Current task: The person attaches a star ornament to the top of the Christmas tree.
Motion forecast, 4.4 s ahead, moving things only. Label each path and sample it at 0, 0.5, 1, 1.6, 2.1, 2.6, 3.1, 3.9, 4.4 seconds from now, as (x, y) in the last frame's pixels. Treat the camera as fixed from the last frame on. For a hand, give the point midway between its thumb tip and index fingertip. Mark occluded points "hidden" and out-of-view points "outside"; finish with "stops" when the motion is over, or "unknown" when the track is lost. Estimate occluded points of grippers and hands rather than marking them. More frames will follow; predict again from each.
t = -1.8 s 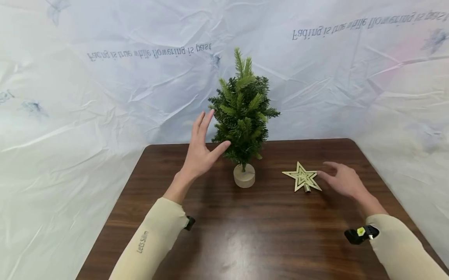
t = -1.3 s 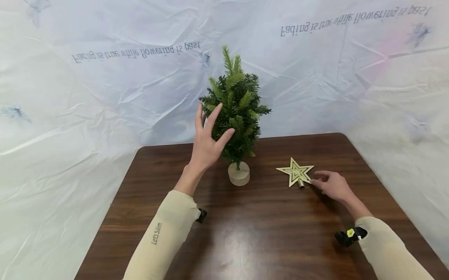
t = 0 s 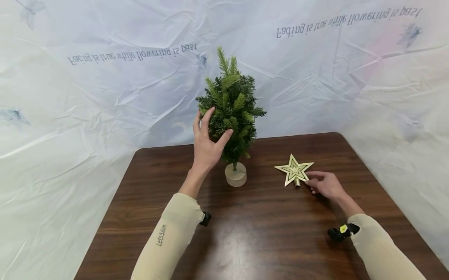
gold star tree topper: (294, 170) (294, 166) (292, 159) (293, 146) (292, 141) (292, 136) (292, 127) (293, 114) (293, 107)
right hand: (308, 179) (309, 175) (308, 170) (309, 156) (307, 151) (307, 145) (308, 136) (307, 125) (307, 119)

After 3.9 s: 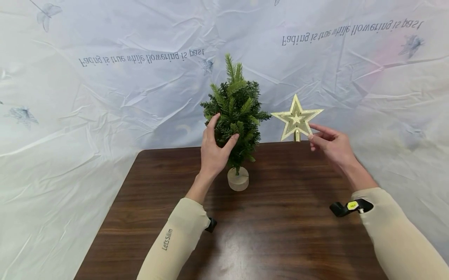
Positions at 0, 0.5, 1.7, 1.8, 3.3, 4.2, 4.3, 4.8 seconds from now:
gold star tree topper: (297, 119) (297, 112) (294, 86) (295, 84) (272, 45) (249, 23) (245, 21) (230, 12)
right hand: (311, 130) (311, 124) (308, 100) (308, 98) (286, 61) (266, 40) (262, 39) (248, 30)

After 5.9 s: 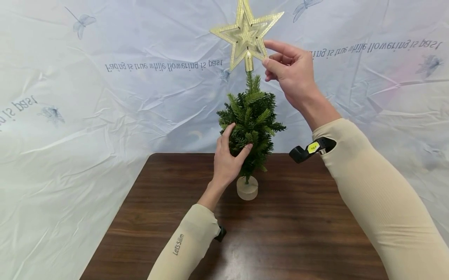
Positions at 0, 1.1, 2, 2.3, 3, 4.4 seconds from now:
gold star tree topper: (246, 37) (251, 48) (252, 47) (254, 48) (251, 48) (245, 50)
right hand: (264, 50) (267, 62) (267, 62) (267, 63) (267, 64) (283, 72)

